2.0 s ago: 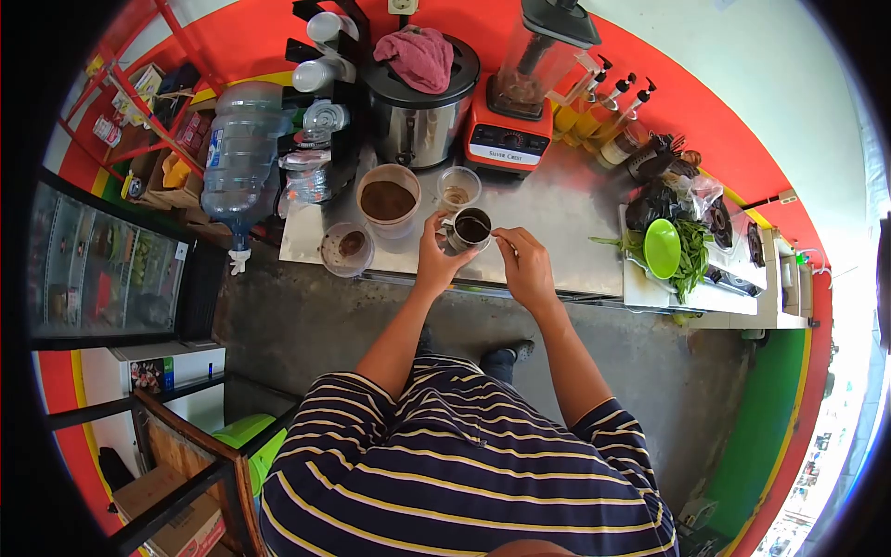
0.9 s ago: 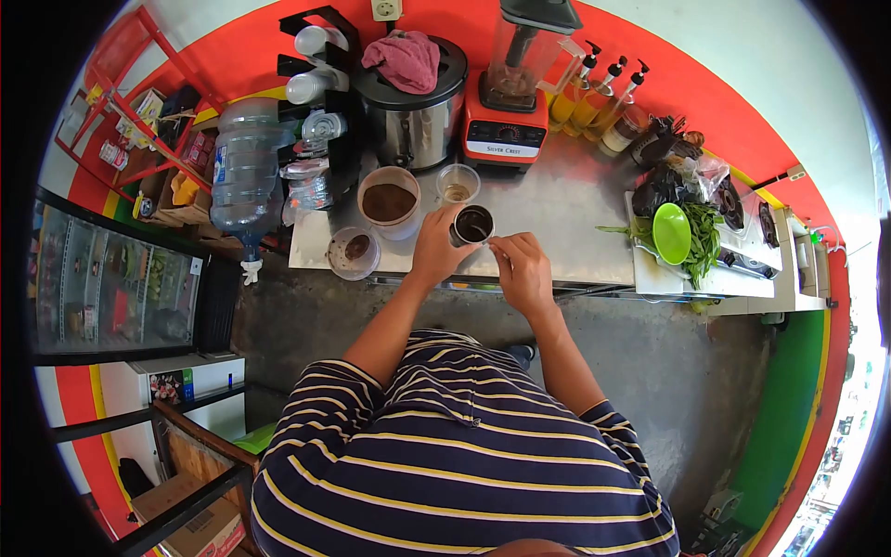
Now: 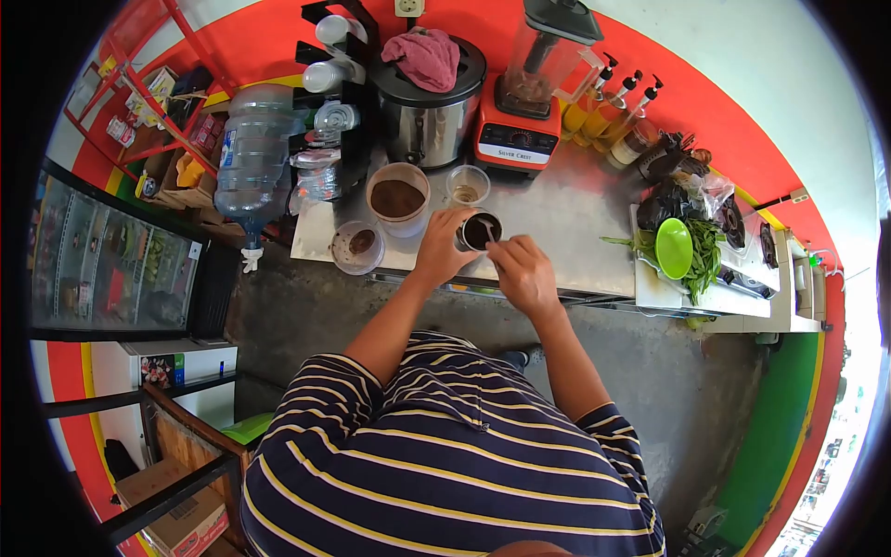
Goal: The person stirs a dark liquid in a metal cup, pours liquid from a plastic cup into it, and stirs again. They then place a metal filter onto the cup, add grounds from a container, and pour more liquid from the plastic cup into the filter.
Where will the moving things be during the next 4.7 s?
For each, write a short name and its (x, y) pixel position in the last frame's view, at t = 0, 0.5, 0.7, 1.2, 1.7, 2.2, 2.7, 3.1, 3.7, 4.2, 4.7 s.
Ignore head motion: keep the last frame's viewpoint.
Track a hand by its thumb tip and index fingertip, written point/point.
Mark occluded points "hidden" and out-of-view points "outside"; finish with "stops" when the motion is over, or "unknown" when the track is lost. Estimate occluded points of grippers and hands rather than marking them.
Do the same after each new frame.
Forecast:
metal spoon: (490, 238) (485, 249) (496, 243) (497, 242) (496, 230) (509, 229) (494, 243) (497, 250) (504, 232) (498, 231) (486, 243)
right hand: (494, 257)/(490, 244) (495, 271)/(488, 256) (505, 262)/(500, 248) (506, 262)/(503, 249) (506, 247)/(498, 239) (522, 218)/(517, 224) (512, 250)/(508, 242) (509, 263)/(504, 251) (517, 254)/(513, 238) (508, 250)/(503, 236) (501, 264)/(493, 251)

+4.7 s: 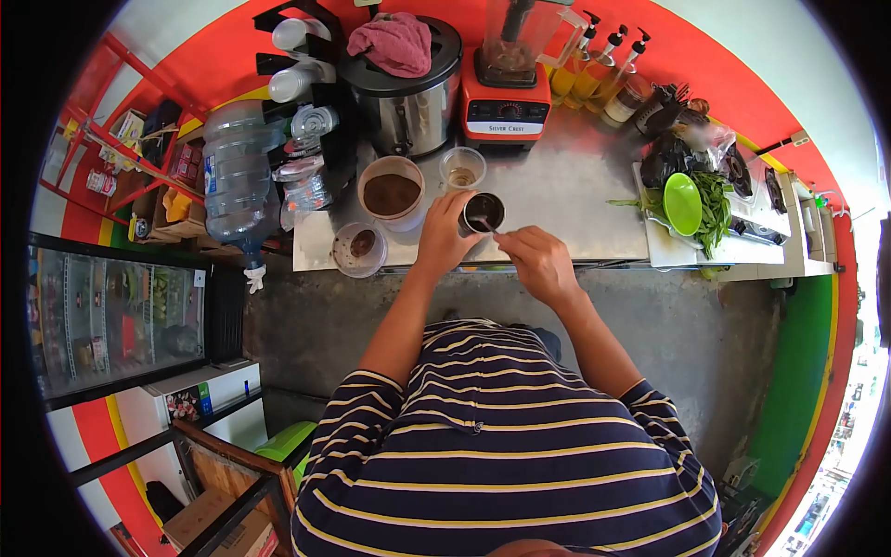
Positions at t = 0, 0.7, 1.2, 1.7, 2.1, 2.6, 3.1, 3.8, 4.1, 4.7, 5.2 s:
small metal cup: (482, 214) (483, 217) (482, 217) (480, 213) (476, 208) (478, 207) (478, 207) (479, 207) (479, 207) (480, 208) (478, 197)
metal spoon: (490, 228) (510, 213) (509, 215) (497, 214) (502, 193) (499, 206) (498, 198) (501, 204) (507, 198) (504, 218) (509, 188)
right hand: (509, 248)/(499, 236) (523, 201)/(519, 207) (529, 216)/(519, 216) (506, 224)/(504, 212) (513, 189)/(509, 183) (505, 192)/(505, 193) (509, 195)/(508, 190) (508, 188)/(506, 195) (522, 186)/(517, 192) (517, 223)/(510, 214) (531, 183)/(524, 178)

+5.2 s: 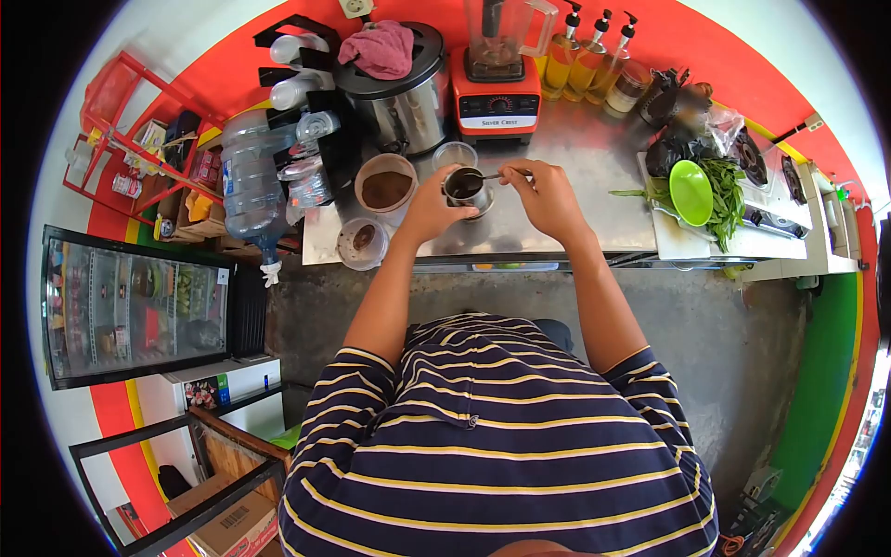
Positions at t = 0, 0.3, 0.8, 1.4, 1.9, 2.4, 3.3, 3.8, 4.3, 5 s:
small metal cup: (466, 188) (461, 187) (469, 199) (471, 202) (473, 207) (472, 205) stops
metal spoon: (491, 177) (486, 173) (479, 209) (477, 205) (464, 191) (490, 198) (498, 174) stops
left hand: (477, 210)/(463, 165) (472, 207)/(456, 164) (475, 216)/(461, 172) (476, 216)/(463, 176) (475, 220)/(473, 181) (476, 218)/(467, 177) (478, 217)/(451, 175) (454, 181)/(422, 174) (445, 168)/(429, 156) (450, 208)/(434, 188)
right hand: (509, 169)/(504, 165) (503, 167)/(497, 161) (497, 212)/(492, 203) (496, 214)/(494, 207) (480, 188)/(479, 185) (509, 192)/(506, 195) (517, 191)/(510, 170) (469, 182)/(457, 149) (460, 167)/(439, 130) (477, 171)/(449, 144)

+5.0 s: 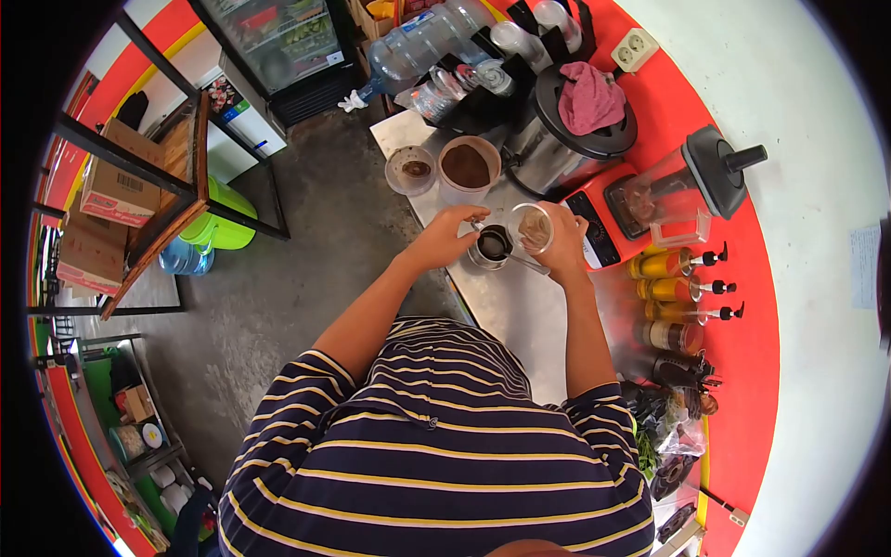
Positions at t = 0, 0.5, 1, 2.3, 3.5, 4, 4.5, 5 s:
metal spoon: (526, 262) (526, 262) (526, 262) (526, 262) (526, 263) (504, 250) (487, 252) (499, 254)
clear plastic cup: (530, 228) (525, 231) (522, 234) (538, 208) stops
left hand: (476, 234)/(487, 211) (474, 233)/(488, 214) (472, 237)/(487, 218) (480, 237)/(496, 210) (476, 256)/(514, 228) (475, 249)/(514, 230) stops
right hand: (523, 241)/(534, 204) (528, 237)/(531, 203) (517, 236)/(527, 205) (517, 211)/(549, 195) (510, 264)/(526, 258) (506, 263)/(512, 255) (487, 272)/(494, 262) (501, 268)/(505, 261)

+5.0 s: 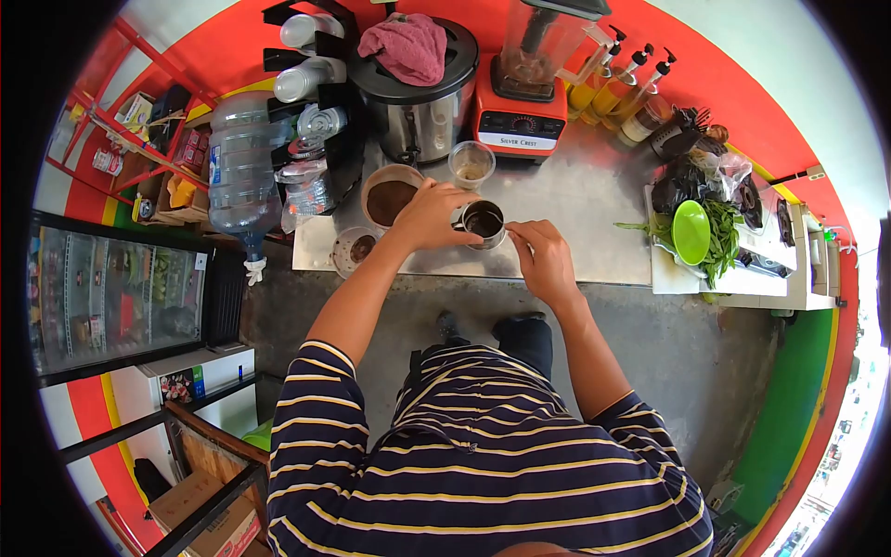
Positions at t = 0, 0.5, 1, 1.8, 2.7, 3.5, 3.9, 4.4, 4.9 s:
metal spoon: (503, 227) (501, 234) (497, 219) (485, 232) (496, 219) (490, 233) (490, 234) (483, 234) (494, 230)
right hand: (515, 233)/(509, 225) (511, 240)/(507, 231) (505, 228)/(503, 220) (500, 237)/(497, 232) (511, 225)/(504, 215) (506, 250)/(498, 242) (505, 243)/(500, 231) (495, 249)/(489, 240) (506, 244)/(499, 236)

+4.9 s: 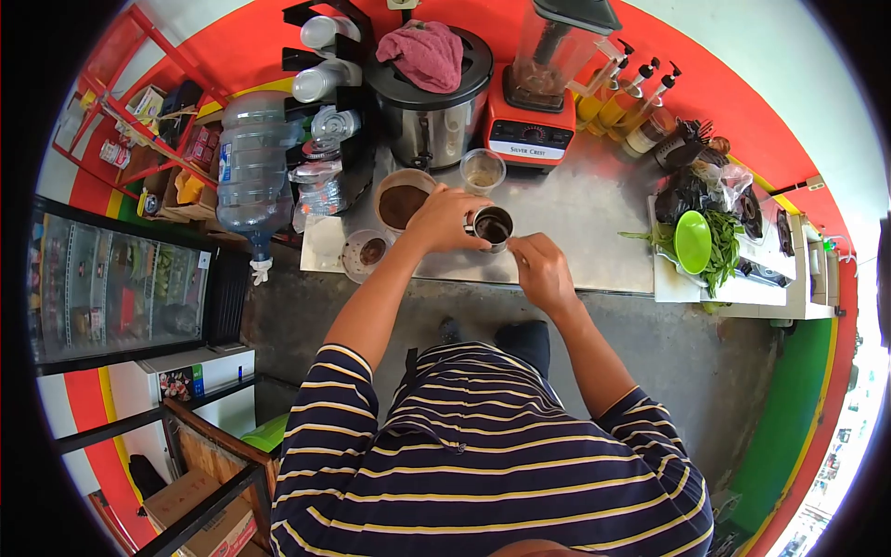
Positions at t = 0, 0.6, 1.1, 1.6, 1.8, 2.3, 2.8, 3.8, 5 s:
metal spoon: (505, 235) (502, 236) (518, 218) (515, 232) (514, 234) (503, 238) (512, 237) (520, 219) (525, 224)
right hand: (516, 250)/(510, 241) (517, 243)/(513, 235) (519, 208)/(516, 211) (516, 230)/(513, 224) (522, 231)/(519, 227) (511, 240)/(511, 231) (524, 236)/(522, 230) (524, 210)/(520, 210) (529, 215)/(524, 216)

